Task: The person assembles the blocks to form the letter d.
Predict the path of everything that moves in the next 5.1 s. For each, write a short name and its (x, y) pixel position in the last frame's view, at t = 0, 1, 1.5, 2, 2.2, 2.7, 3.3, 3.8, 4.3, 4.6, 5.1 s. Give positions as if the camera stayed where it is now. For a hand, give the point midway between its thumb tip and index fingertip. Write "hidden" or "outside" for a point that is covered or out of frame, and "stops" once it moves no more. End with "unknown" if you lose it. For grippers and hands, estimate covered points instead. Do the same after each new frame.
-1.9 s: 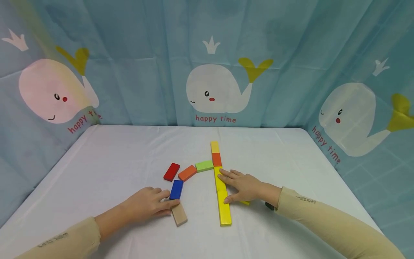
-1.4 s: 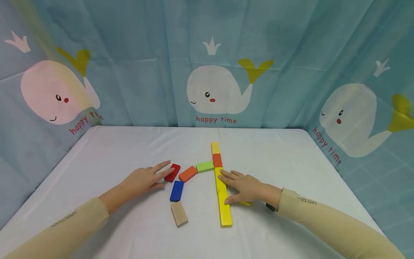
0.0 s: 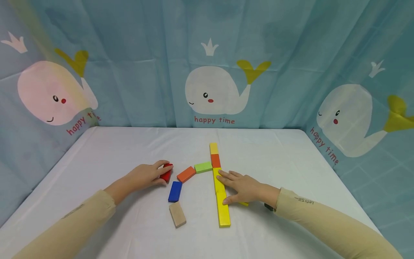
red rectangular block: (166, 173) (191, 225) (199, 231) (199, 229) stops
small bright yellow square block: (245, 204) (245, 204) (245, 204) (245, 204) (245, 204) (245, 204) (245, 204) (245, 204) (245, 204) (245, 204) (238, 199)
left hand: (164, 178) (189, 229) (194, 241) (191, 238) (191, 237) (187, 235) (171, 209) (173, 201) stops

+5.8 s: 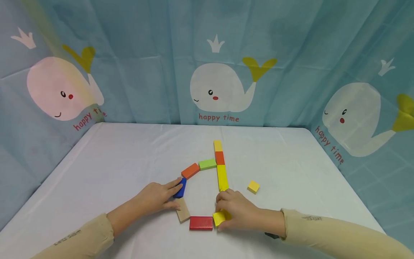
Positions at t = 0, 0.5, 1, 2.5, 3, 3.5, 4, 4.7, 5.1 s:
right hand: (213, 225) (212, 230) (210, 227) (211, 229) (213, 231) (214, 231) (226, 215) stops

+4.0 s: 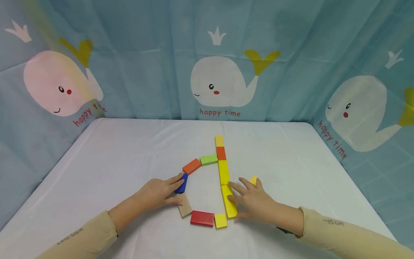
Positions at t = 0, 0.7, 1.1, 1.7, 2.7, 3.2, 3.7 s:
small pale yellow square block: (254, 181) (254, 181) (254, 181) (254, 181) (256, 184) (250, 211) (240, 229)
right hand: (228, 211) (226, 211) (226, 211) (230, 205) (254, 187) (247, 219) (235, 238)

